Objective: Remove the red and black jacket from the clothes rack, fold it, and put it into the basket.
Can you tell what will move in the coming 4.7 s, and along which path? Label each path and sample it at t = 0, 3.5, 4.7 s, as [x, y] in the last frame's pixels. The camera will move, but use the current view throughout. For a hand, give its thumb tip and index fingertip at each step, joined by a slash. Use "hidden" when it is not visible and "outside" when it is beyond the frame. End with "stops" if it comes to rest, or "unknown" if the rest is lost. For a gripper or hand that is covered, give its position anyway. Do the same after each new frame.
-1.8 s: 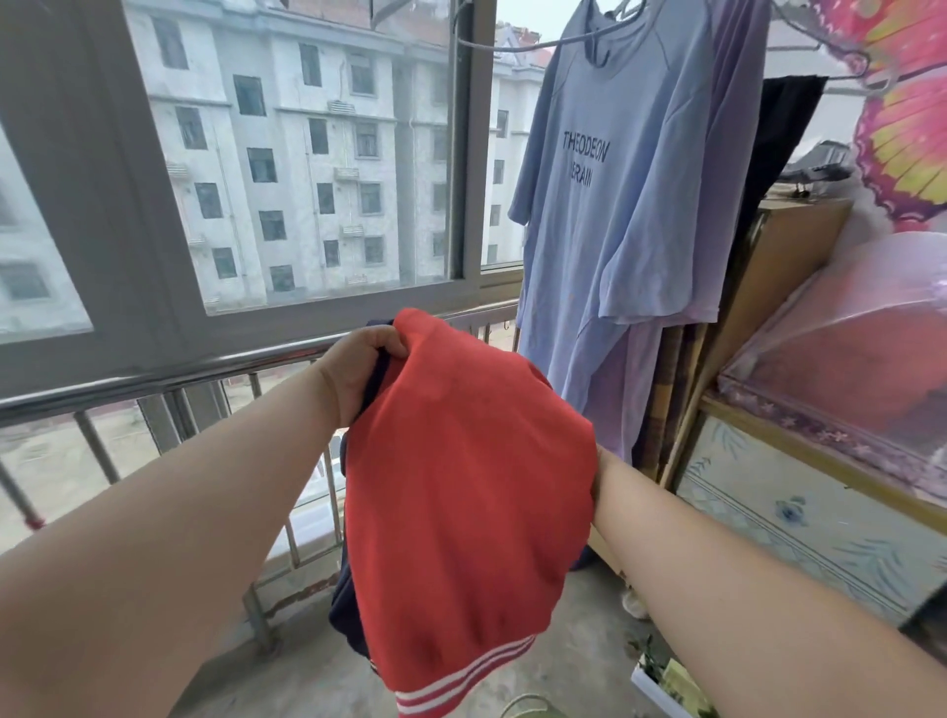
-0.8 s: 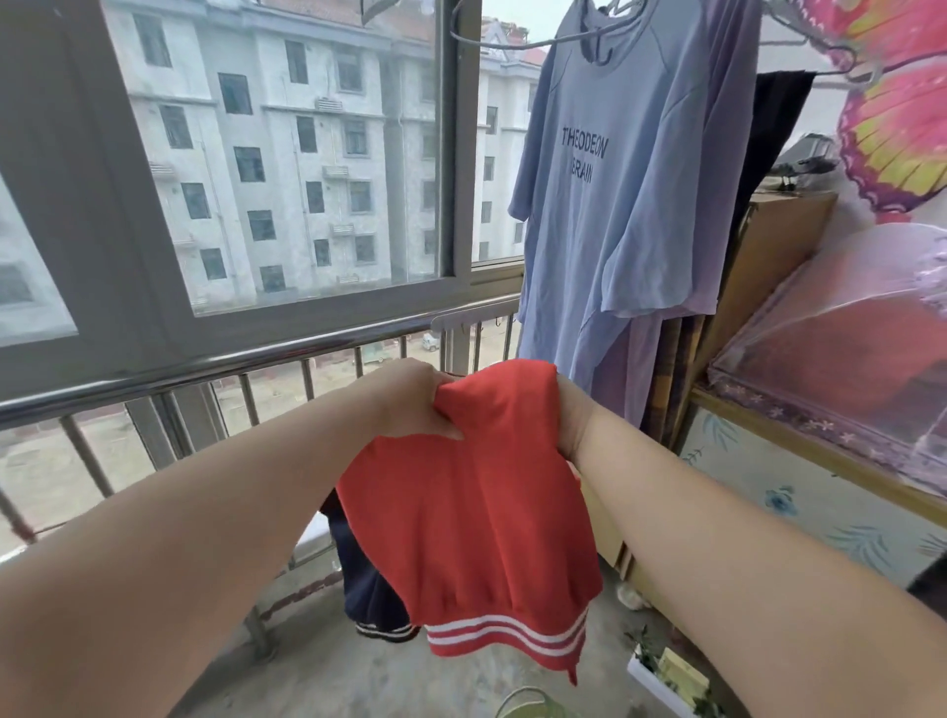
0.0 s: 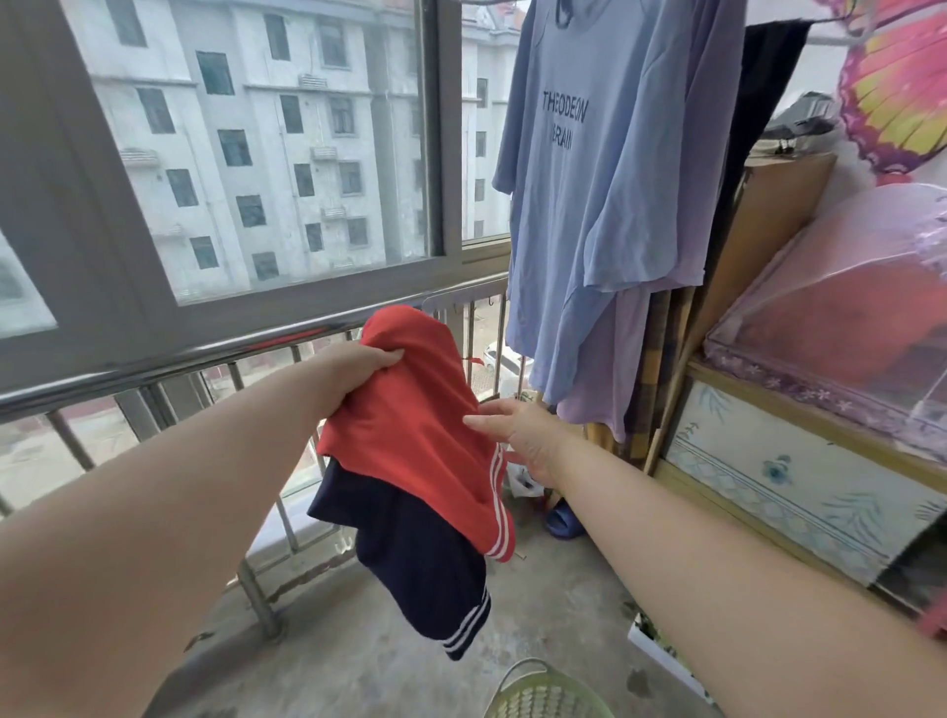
red and black jacket: [417, 474] outside outside
left hand: [412, 357]/[399, 366] outside [532, 668]/[523, 653]
right hand: [465, 418]/[470, 414] outside [551, 669]/[552, 652]

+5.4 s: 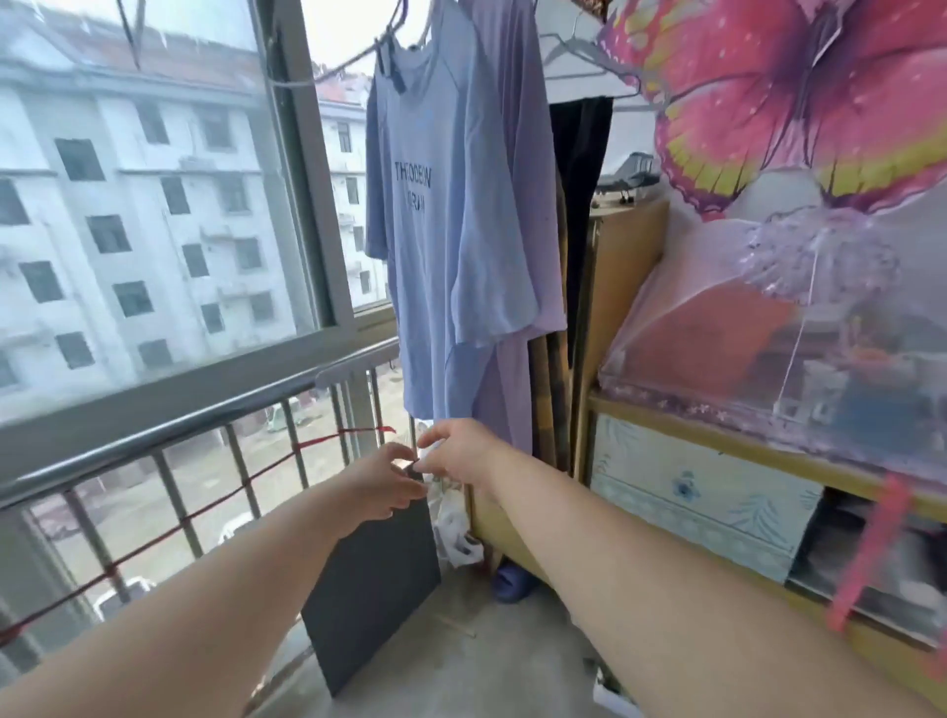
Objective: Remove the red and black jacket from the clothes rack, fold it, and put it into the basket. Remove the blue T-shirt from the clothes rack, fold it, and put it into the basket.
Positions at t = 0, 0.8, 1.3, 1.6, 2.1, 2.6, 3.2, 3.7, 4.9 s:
blue printed T-shirt: [441, 237] [441, 237] [458, 199] [455, 213] [424, 231] [412, 320] [318, 550] [287, 586] [298, 602]
left hand: [427, 489]/[418, 462] [419, 183]/[395, 149] [447, 26]/[415, 19] [467, 2]/[432, 34] [454, 91]/[455, 71] [408, 182]/[413, 187] [314, 334]/[306, 325] [284, 397]/[282, 406] [266, 418]/[282, 355]
right hand: [417, 468]/[418, 451] [461, 112]/[451, 80] [471, 29]/[464, 45] [466, 64]/[441, 65] [424, 20]/[409, 5] [373, 5]/[387, 8] [332, 361]/[329, 352] [304, 455]/[299, 446] [300, 417]/[303, 408]

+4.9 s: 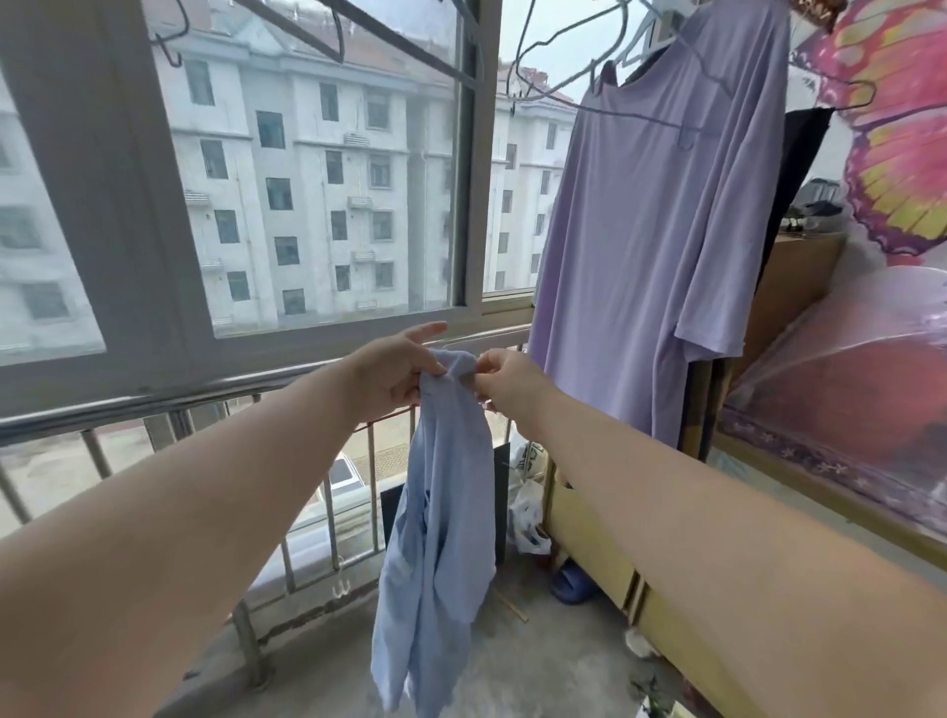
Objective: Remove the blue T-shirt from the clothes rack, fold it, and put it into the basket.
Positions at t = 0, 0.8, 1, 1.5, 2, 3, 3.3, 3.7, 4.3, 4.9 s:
blue printed T-shirt: [440, 526] [502, 478] [492, 488] [453, 475] [464, 489] [433, 517] [454, 495] [502, 481] [467, 455] [476, 494]
left hand: [440, 378]/[456, 332] [434, 476]/[425, 485] [392, 437]/[391, 448] [348, 340]/[358, 356] [382, 365]/[359, 382] [453, 388]/[470, 377] [468, 381]/[466, 362] [451, 479]/[455, 458] [360, 398]/[375, 399] [442, 413]/[458, 410]
right hand: [462, 384]/[467, 378] [498, 269]/[494, 271] [515, 306]/[525, 306] [589, 353]/[587, 362] [587, 348]/[584, 362] [475, 391]/[470, 321] [460, 393]/[450, 365] [471, 333]/[497, 336] [492, 342]/[509, 344] [457, 294]/[452, 288]

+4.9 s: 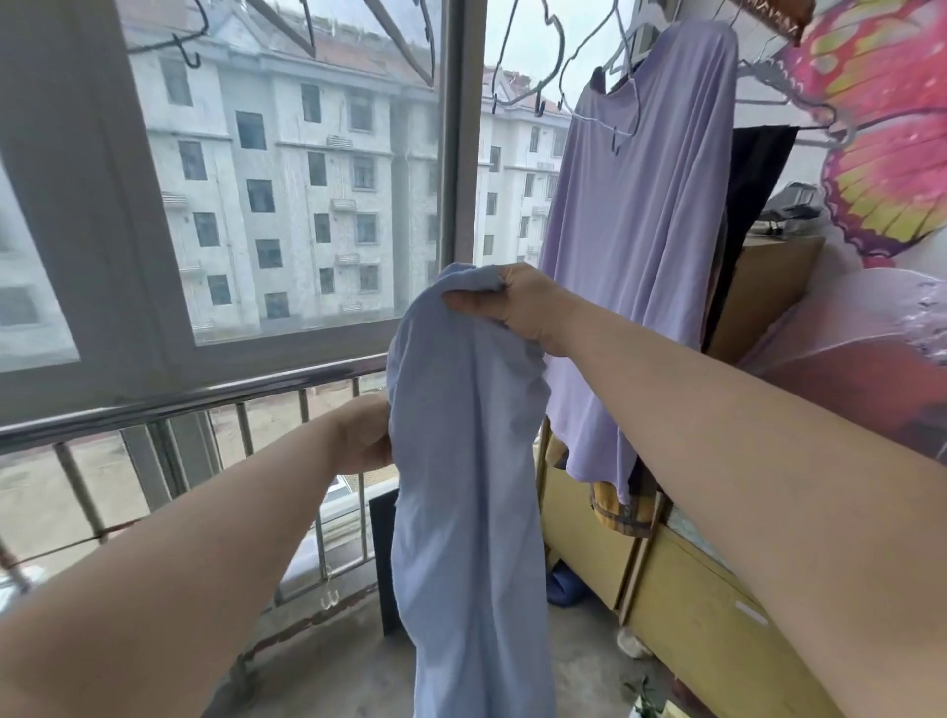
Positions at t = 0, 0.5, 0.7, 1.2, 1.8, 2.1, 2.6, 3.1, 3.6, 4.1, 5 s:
blue printed T-shirt: [471, 503] [476, 493] [464, 481] [424, 499] [445, 478] [435, 503] [424, 500] [454, 567] [493, 621] [529, 700] outside
left hand: [434, 421]/[451, 418] [466, 458]/[481, 444] [428, 419]/[457, 413] [392, 332]/[420, 334] [374, 347]/[414, 368] [377, 345]/[416, 372] [379, 356]/[410, 389] [413, 472]/[426, 479] [457, 564]/[464, 578] [504, 673]/[495, 666] outside
right hand: [449, 300]/[443, 294] [457, 304]/[473, 308] [482, 307]/[498, 306] [514, 364]/[482, 433] [494, 353]/[487, 348] [506, 360]/[519, 349] [476, 449]/[482, 383] [518, 513]/[510, 469] [561, 583]/[555, 553] [590, 642]/[607, 641] outside

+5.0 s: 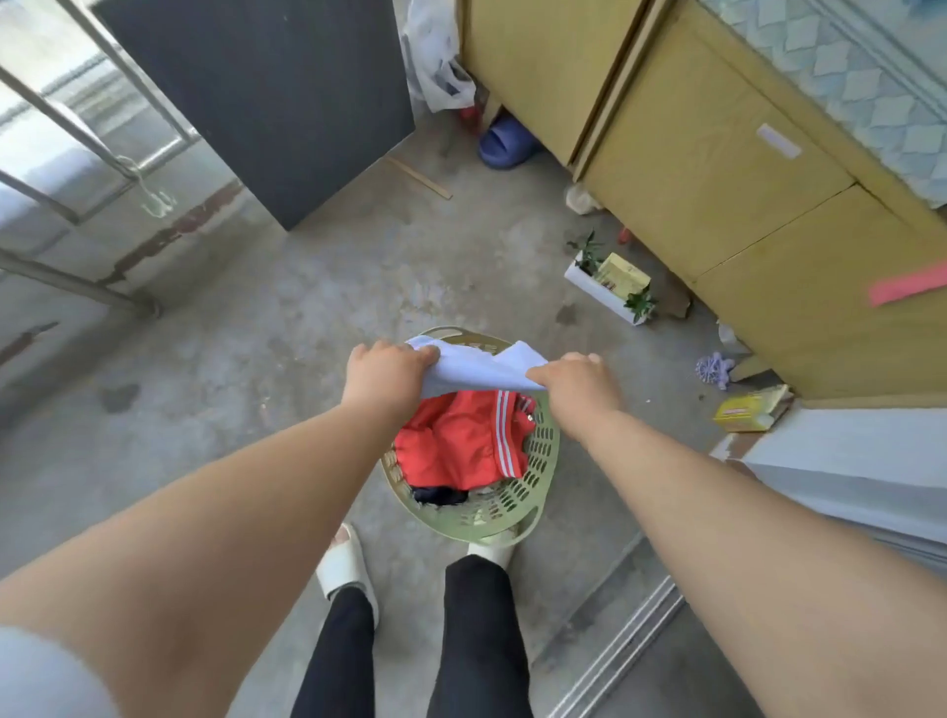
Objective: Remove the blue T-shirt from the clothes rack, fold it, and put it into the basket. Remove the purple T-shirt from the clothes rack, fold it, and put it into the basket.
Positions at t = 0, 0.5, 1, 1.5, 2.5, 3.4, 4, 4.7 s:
blue printed T-shirt: [473, 366] [472, 449] [472, 449] [472, 449] hidden hidden hidden hidden
left hand: [404, 375]/[428, 356] [402, 476]/[420, 450] [424, 410]/[428, 382] [428, 220]/[443, 170] unknown
right hand: [563, 390]/[538, 388] [545, 476]/[525, 469] [549, 392]/[516, 380] [655, 149]/[519, 111] unknown

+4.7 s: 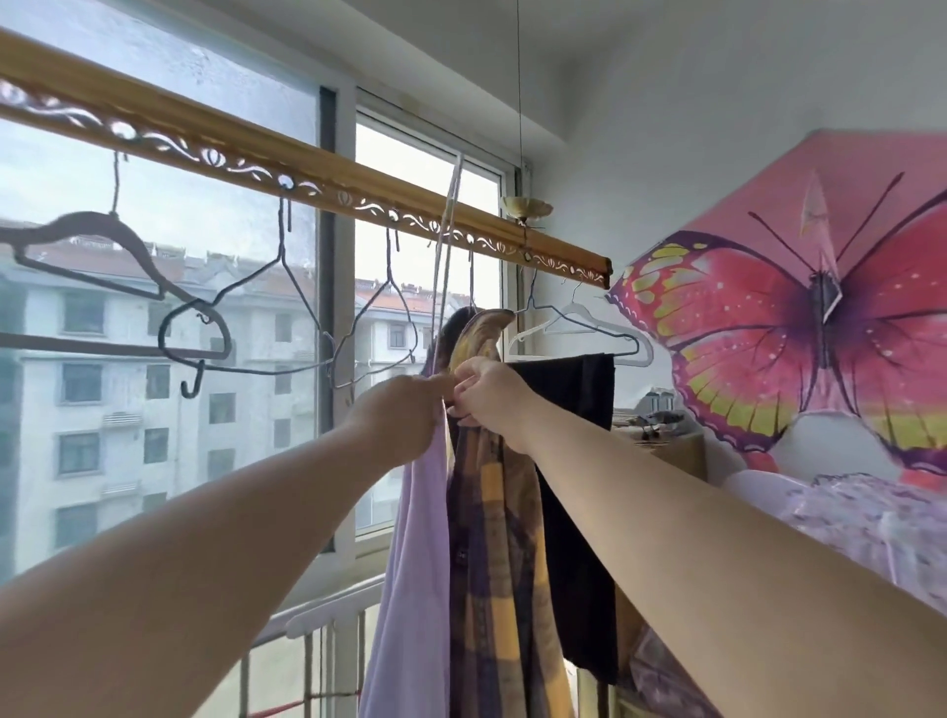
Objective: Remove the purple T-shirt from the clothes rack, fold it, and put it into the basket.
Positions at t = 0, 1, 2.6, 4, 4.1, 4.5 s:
purple T-shirt: [414, 585] outside outside outside outside outside
left hand: [430, 410]/[446, 396] [283, 571]/[308, 588] outside outside outside outside
right hand: [457, 408]/[448, 380] outside outside outside outside outside

